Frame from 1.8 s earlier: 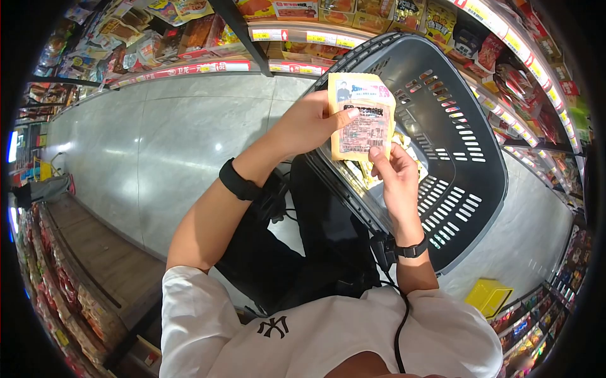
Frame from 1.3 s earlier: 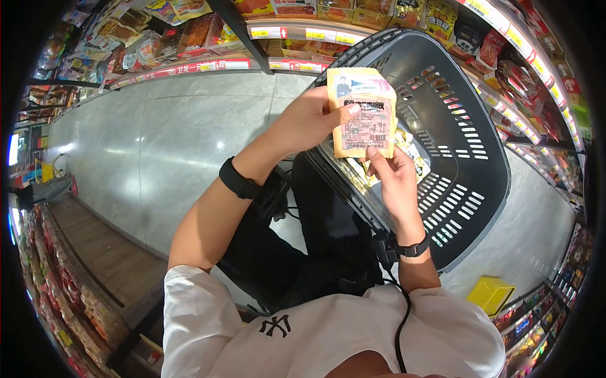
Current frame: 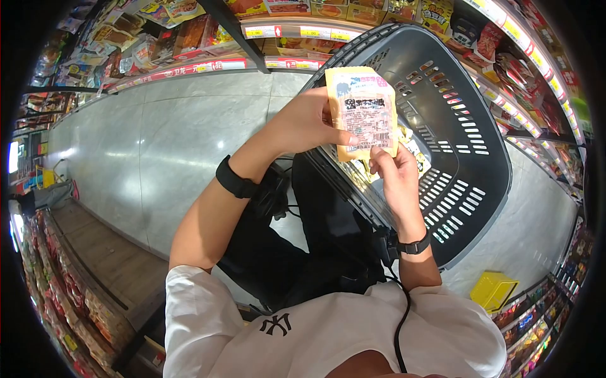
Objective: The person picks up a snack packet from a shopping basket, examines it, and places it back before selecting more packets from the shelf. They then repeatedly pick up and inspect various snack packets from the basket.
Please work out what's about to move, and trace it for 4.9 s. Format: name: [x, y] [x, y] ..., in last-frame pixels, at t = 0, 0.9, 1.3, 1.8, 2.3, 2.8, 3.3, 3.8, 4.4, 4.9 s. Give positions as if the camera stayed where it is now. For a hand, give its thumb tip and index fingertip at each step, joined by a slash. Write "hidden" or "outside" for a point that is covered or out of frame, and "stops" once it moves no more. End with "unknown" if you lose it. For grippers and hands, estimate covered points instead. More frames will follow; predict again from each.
yellow-edged snack packet with pink label: [363, 112] [362, 112] [363, 112] [364, 111] [260, 6] outside outside stops
left hand: [353, 140]/[359, 112] [348, 141]/[352, 110] [350, 140]/[336, 122] [353, 136]/[357, 93] [276, 18]/outside outside outside [345, 12]/[320, 4] [386, 125]/[383, 125] [381, 131]/[376, 133]
right hand: [375, 149]/[369, 148] [375, 152]/[369, 151] [375, 152]/[368, 149] [371, 150]/[366, 146] [344, 170]/[347, 159] [347, 168]/[350, 158] [348, 169]/[352, 159] [349, 167]/[352, 157] [361, 167]/[363, 155] [418, 143]/[421, 145]

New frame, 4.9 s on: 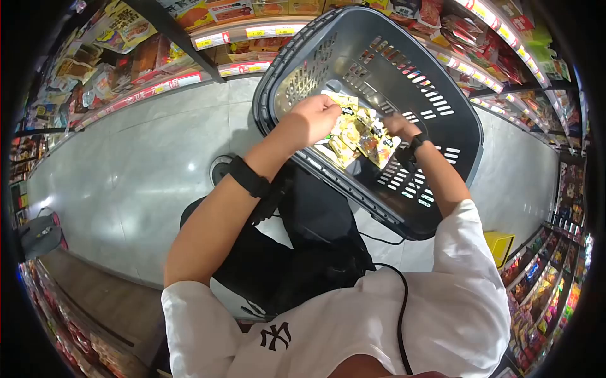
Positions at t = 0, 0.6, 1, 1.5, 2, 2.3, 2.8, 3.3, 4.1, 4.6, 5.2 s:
gold foil snack packet: hidden [359, 148] [378, 135] [325, 87] [336, 82] [333, 89] [358, 85] [354, 90] [354, 90] [355, 90] [330, 73]
gold foil snack packet: hidden hidden hidden hidden [318, 99] [319, 86] [319, 86] [320, 91] [320, 93] [320, 92] [316, 94]
left hand: [337, 107]/[333, 112] [338, 115]/[333, 119] [339, 118]/[333, 123] [345, 99]/[348, 94] [333, 94]/[341, 87] [342, 95]/[344, 94] [334, 91]/[336, 93] [334, 97]/[336, 97] [334, 100]/[334, 97] [334, 99]/[335, 99] [338, 100]/[343, 88]
right hand: [380, 120]/[383, 121] [364, 142]/[386, 133] [379, 130]/[389, 123] [330, 126]/[337, 85] [337, 123]/[354, 80] [352, 112]/[356, 88] [378, 101]/[371, 84] [374, 105]/[368, 88] [374, 106]/[367, 89] [374, 105]/[367, 88] [340, 115]/[334, 98]

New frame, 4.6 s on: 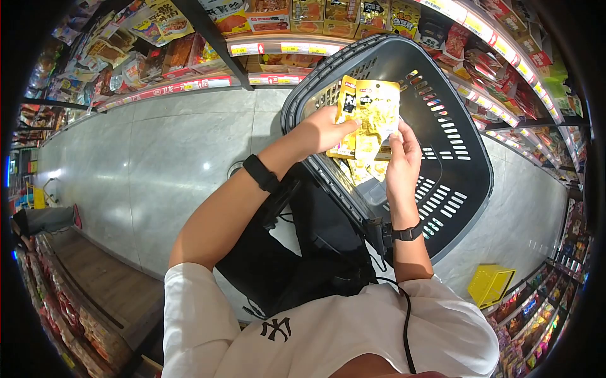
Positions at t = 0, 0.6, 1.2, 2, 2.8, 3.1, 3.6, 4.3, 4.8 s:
gold foil snack packet: [378, 117] [357, 100] [427, 71] [380, 13] [375, 17] stops
gold foil snack packet: [346, 115] [341, 117] [377, 119] [371, 115] [372, 127] [380, 129] [376, 121] [373, 115] [363, 106]
left hand: [358, 123]/[358, 123] [361, 125]/[367, 114] [372, 138]/[368, 138] [366, 139]/[356, 142] [366, 158]/[381, 105] [363, 138]/[379, 107] [364, 117]/[355, 120] [359, 115]/[355, 117] [361, 127]/[367, 109]
right hand: [394, 133]/[389, 117] [362, 140]/[359, 124] [425, 87]/[422, 81] [391, 14]/[397, 3] [372, 148]/[386, 117] [373, 146]/[386, 118] [390, 136]/[387, 126] [391, 135]/[391, 127] [371, 148]/[371, 128]

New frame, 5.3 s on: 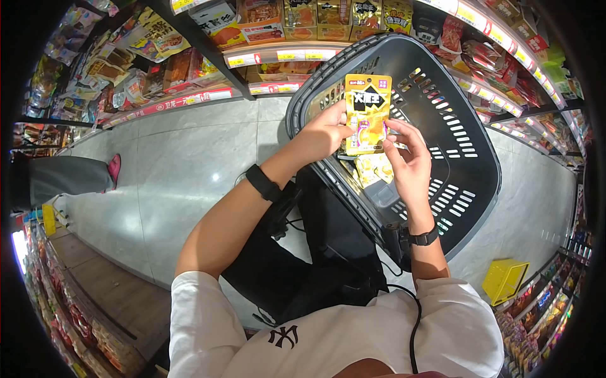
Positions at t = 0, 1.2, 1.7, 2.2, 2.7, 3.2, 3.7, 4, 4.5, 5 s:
gold foil snack packet: [366, 114] [385, 127] [385, 127] [385, 127] [384, 128] [384, 127] [384, 128] [383, 128] [382, 126] [360, 133]
left hand: [355, 130]/[365, 107] [366, 142]/[362, 128] [366, 143]/[360, 130] [367, 147]/[360, 134] [367, 146]/[359, 134] [366, 147]/[359, 134] [367, 147]/[360, 134] [367, 147]/[360, 134] [366, 141]/[359, 120] [372, 149]/[379, 138]
right hand: [386, 141]/[388, 124] [409, 143]/[396, 140] [409, 141]/[394, 135] [410, 139]/[391, 135] [409, 138]/[391, 135] [409, 139]/[390, 137] [409, 138]/[390, 138] [409, 138]/[390, 139] [400, 136]/[385, 135] [370, 147]/[373, 127]

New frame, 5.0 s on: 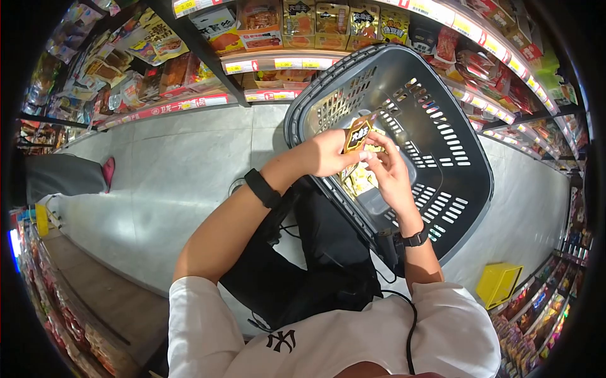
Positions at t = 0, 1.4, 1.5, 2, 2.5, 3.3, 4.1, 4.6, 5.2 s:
gold foil snack packet: [356, 142] [371, 18] [363, 27] stops
bunch of gold foil snack packets: [361, 178] [361, 178] [361, 178] [361, 178] [334, 131] stops
left hand: [367, 157]/[374, 146] [357, 174]/[352, 173] [357, 173]/[352, 173] [355, 174]/[349, 176] [343, 175]/[336, 177] [339, 171]/[335, 172] stops
right hand: [365, 155]/[368, 136] [382, 29]/[383, 20] [389, 38]/[388, 27] [375, 165]/[388, 158] [359, 162]/[382, 144] [363, 152]/[387, 143] [361, 142]/[374, 139] [341, 144]/[360, 143] [338, 141]/[347, 139]

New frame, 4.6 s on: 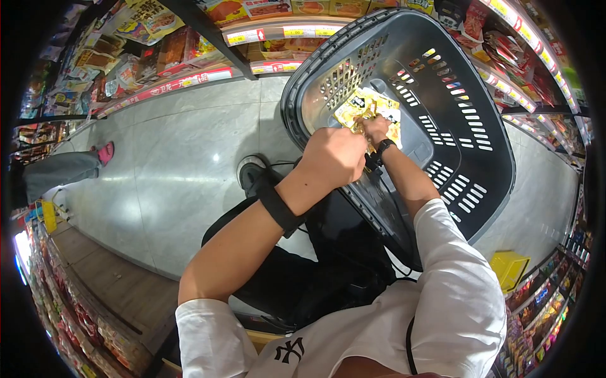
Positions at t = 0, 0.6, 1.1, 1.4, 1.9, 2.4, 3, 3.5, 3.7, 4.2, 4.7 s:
bunch of gold foil snack packets: [368, 115] [368, 112] [395, 128] [533, 219] [525, 162] [533, 150] hidden hidden hidden hidden [583, 177]
left hand: [356, 155]/[353, 156] [358, 153]/[354, 153] [371, 135]/[354, 111] [393, 137]/[399, 117] [392, 106]/[397, 91] [381, 100]/[378, 69] [409, 137]/[405, 123] [403, 131]/[399, 116] [410, 140]/[405, 119] [415, 154]/[417, 133] [396, 128]/[407, 110]
right hand: [356, 119]/[376, 118] [353, 115]/[362, 113] [391, 123]/[392, 113] [413, 156]/[410, 138] [451, 136]/[444, 128] [471, 134]/[466, 120] [439, 139]/[438, 127] [432, 143]/[441, 124] [445, 137]/[457, 125] [425, 155]/[425, 128] [429, 155]/[436, 126]

